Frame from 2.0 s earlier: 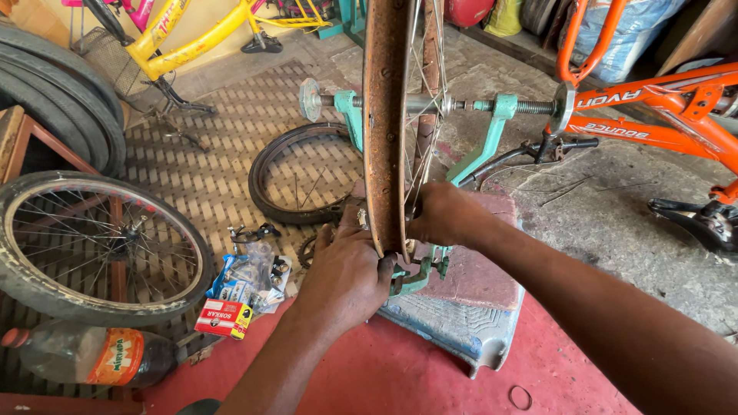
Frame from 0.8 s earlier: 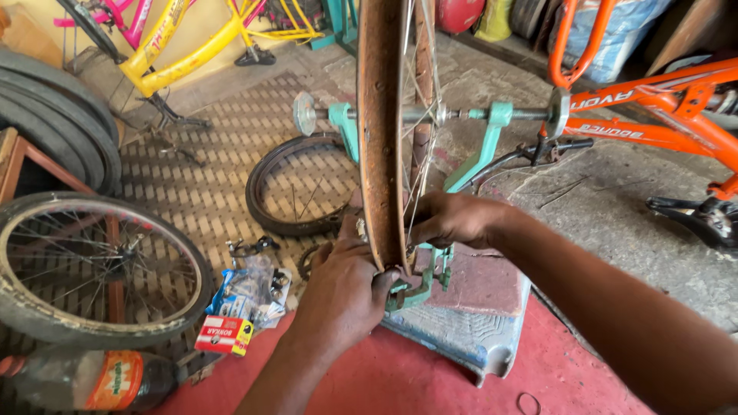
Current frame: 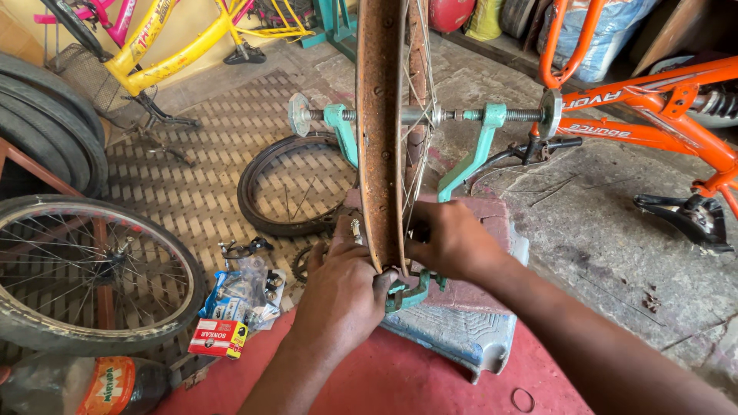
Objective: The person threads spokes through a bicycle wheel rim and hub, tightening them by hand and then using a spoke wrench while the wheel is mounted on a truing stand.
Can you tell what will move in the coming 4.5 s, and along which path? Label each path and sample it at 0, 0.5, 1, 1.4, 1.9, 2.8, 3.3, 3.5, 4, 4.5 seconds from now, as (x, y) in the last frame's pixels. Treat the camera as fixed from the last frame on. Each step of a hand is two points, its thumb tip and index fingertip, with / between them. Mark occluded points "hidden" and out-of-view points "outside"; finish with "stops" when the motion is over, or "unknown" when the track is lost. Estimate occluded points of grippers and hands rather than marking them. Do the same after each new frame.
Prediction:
small metal spoke wrench: hidden hidden (408, 231) (408, 254) (406, 258) (405, 254) hidden hidden hidden hidden
left hand: (389, 278)/(387, 269) (386, 281)/(388, 263) (392, 270)/(392, 257) (393, 274)/(392, 259) (396, 276)/(393, 260) (390, 272)/(391, 250) (391, 273)/(394, 264) (389, 276)/(392, 263) (385, 278)/(385, 264) (386, 277)/(379, 266)
right hand: (404, 245)/(405, 229) (404, 249)/(412, 232) (419, 219)/(418, 207) (418, 238)/(415, 228) (400, 241)/(398, 241) (399, 241)/(391, 230) (398, 233)/(401, 220) (403, 237)/(404, 225) (410, 229)/(411, 216) (413, 230)/(418, 226)

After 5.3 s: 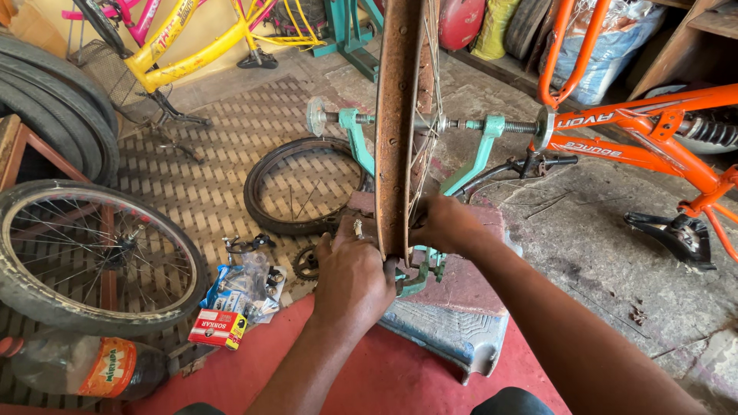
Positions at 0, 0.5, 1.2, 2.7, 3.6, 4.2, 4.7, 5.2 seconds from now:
left hand: (390, 264)/(381, 262) (392, 262)/(384, 255) (390, 263)/(387, 246) (402, 262)/(398, 251) (401, 263)/(399, 256) (400, 261)/(400, 251) (398, 264)/(401, 252) (395, 261)/(392, 249)
right hand: (405, 240)/(415, 223) (404, 225)/(407, 219) (409, 239)/(410, 224) (423, 224)/(408, 224) (423, 229)/(397, 222) (403, 233)/(419, 234) (413, 226)/(407, 222) (413, 230)/(412, 235)

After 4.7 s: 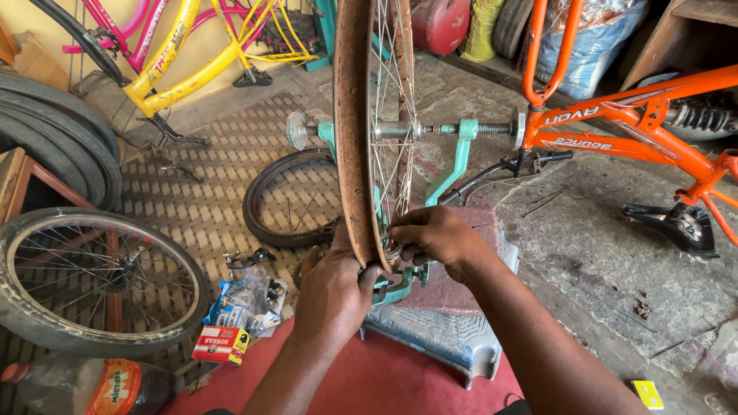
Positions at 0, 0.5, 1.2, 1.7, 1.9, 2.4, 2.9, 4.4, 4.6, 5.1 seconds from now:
left hand: (378, 271)/(380, 258) (373, 268)/(371, 256) (369, 255)/(363, 257) (372, 266)/(366, 272) (372, 267)/(369, 274) (373, 267)/(373, 274) (373, 267)/(374, 270) (368, 271)/(360, 280) (367, 272)/(359, 282) (372, 273)/(354, 285)
right hand: (393, 232)/(388, 229) (394, 236)/(394, 241) (393, 244)/(397, 247) (400, 234)/(398, 235) (400, 234)/(395, 233) (397, 237)/(383, 234) (390, 241)/(382, 238) (390, 243)/(386, 239) (391, 241)/(387, 236) (416, 219)/(415, 209)

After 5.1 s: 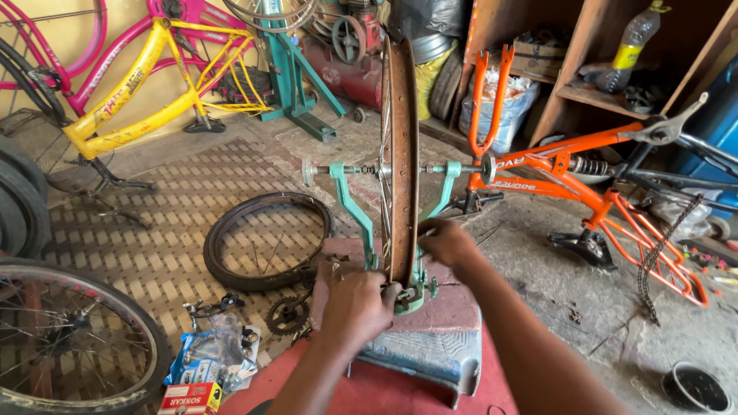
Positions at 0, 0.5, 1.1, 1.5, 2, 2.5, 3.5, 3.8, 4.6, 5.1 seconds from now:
small metal spoke wrench: hidden hidden hidden hidden (434, 249) (412, 265) stops
left hand: (402, 283)/(383, 298) (394, 191)/(388, 195) (362, 281)/(363, 266) (396, 274)/(384, 272) (409, 254)/(394, 257) (402, 285)/(396, 279) (407, 282)/(394, 286) (409, 278)/(401, 276) (403, 282)/(398, 281) (404, 284)/(398, 284)
right hand: (418, 242)/(415, 235) (426, 288)/(427, 279) (431, 286)/(430, 275) (438, 260)/(432, 252) (442, 251)/(436, 238) (414, 259)/(408, 253) (425, 243)/(422, 232) (425, 246)/(410, 241) (417, 256)/(406, 249) (419, 250)/(408, 242)

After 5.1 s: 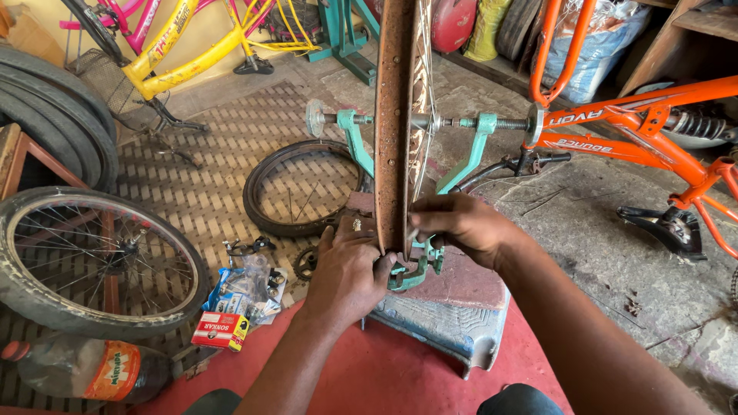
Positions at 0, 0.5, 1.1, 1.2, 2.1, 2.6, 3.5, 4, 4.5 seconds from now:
rusty spoked bicycle wheel: (399, 122) (399, 123) (399, 127) (399, 128) (415, 169) (420, 156) (408, 137) (401, 153) (400, 144)
left hand: (391, 259)/(388, 258) (391, 258)/(389, 257) (390, 258)/(394, 249) (392, 258)/(395, 254) (392, 260)/(382, 258) (372, 265)/(371, 259) (381, 270)/(370, 263) (393, 271)/(387, 260) (393, 269)/(390, 261)
right hand: (414, 222)/(410, 210) (407, 231)/(402, 220) (422, 227)/(421, 218) (418, 227)/(414, 221) (413, 234)/(422, 219) (405, 234)/(408, 219) (414, 236)/(411, 229) (434, 219)/(427, 210) (423, 234)/(422, 222)

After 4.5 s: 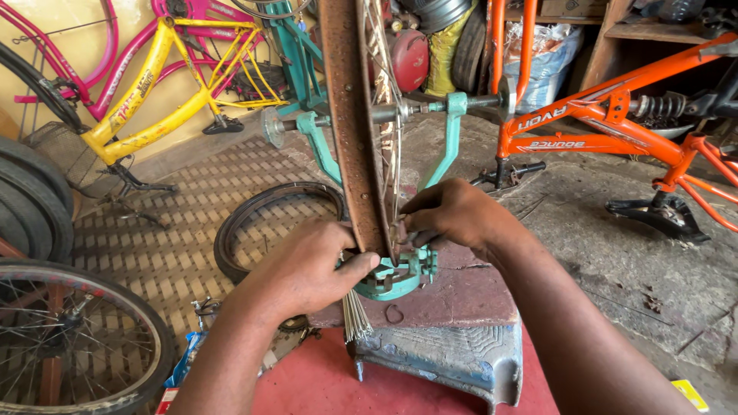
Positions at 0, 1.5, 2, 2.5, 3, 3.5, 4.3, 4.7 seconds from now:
small metal spoke wrench: (401, 231) (393, 238) (392, 235) (391, 233) (397, 249) (394, 216) (392, 233) (393, 232)
right hand: (406, 225)/(403, 215) (391, 225)/(390, 223) (387, 233)/(401, 235) (394, 232)/(384, 220) (394, 235)/(391, 236) (413, 204)/(396, 197) (400, 233)/(383, 215) (396, 223)/(384, 218)

